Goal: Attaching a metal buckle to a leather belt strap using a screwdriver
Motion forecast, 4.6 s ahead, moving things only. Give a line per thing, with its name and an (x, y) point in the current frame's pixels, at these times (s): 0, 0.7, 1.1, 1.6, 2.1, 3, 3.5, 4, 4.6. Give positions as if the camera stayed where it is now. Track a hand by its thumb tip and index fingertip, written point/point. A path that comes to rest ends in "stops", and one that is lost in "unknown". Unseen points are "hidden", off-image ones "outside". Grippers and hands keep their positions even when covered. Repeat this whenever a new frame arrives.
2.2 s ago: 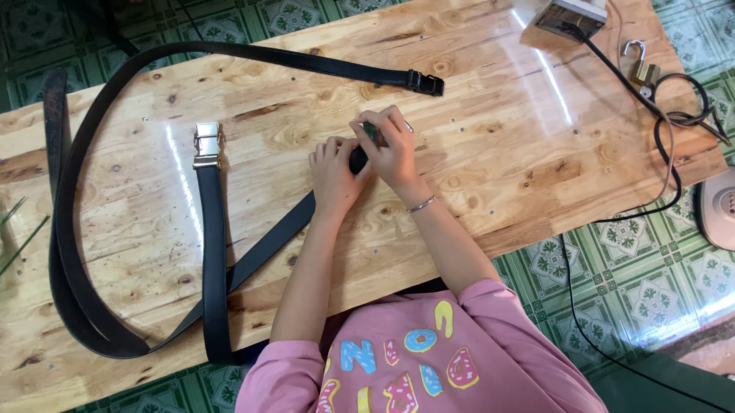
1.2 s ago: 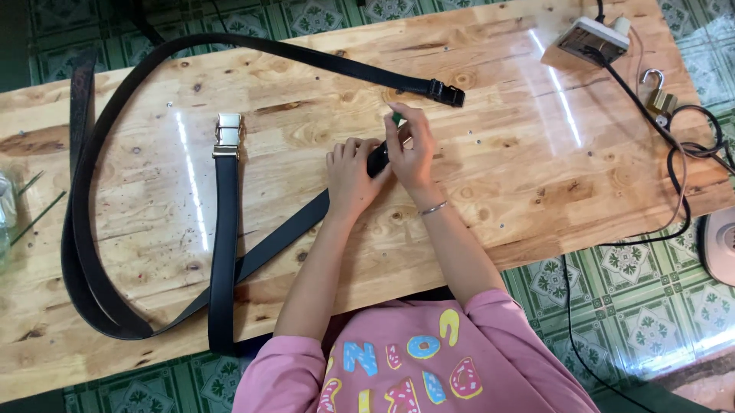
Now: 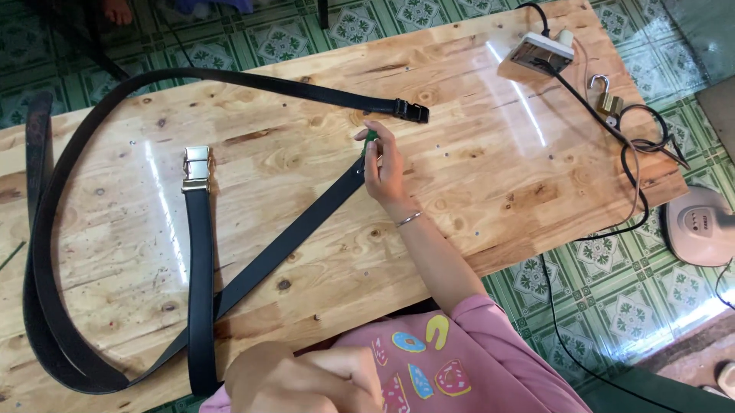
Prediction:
right hand: (374, 142)/(368, 123) (376, 143)/(371, 122) (372, 142)/(368, 123) (372, 142)/(369, 123) (372, 143)/(369, 125) (364, 144)/(366, 125) stops

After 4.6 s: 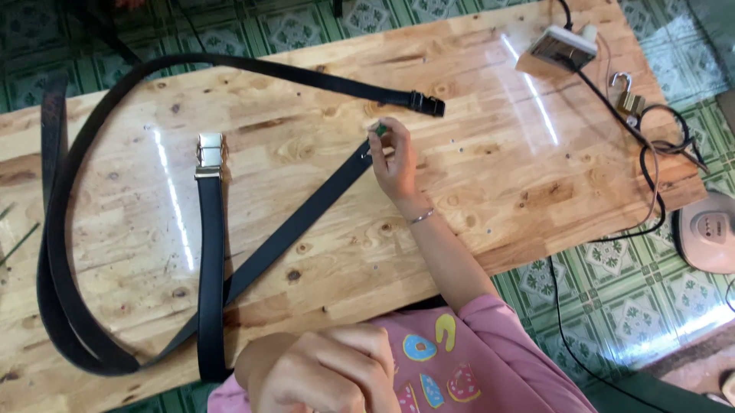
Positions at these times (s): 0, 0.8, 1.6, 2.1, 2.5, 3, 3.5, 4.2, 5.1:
left hand: outside outside outside outside (326, 408)/outside outside outside (381, 338)/(375, 355) (342, 163)/(337, 151)

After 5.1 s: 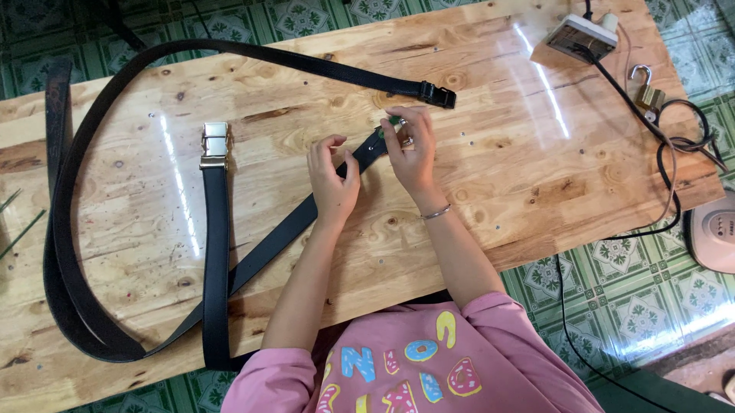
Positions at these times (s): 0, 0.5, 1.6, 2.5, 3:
green-handled screwdriver: (392, 123) (456, 97) (469, 100) (453, 106) (442, 101)
black leather belt with black buckle: (124, 73) (124, 73) (124, 73) (142, 72) (155, 61)
left hand: (347, 153)/(342, 139) (348, 155)/(347, 145) (348, 157)/(348, 148) (408, 134)/(395, 104) (409, 133)/(396, 104)
right hand: (385, 121)/(389, 110) (452, 95)/(471, 81) (480, 98)/(494, 92) (458, 99)/(465, 92) (440, 97)/(445, 86)

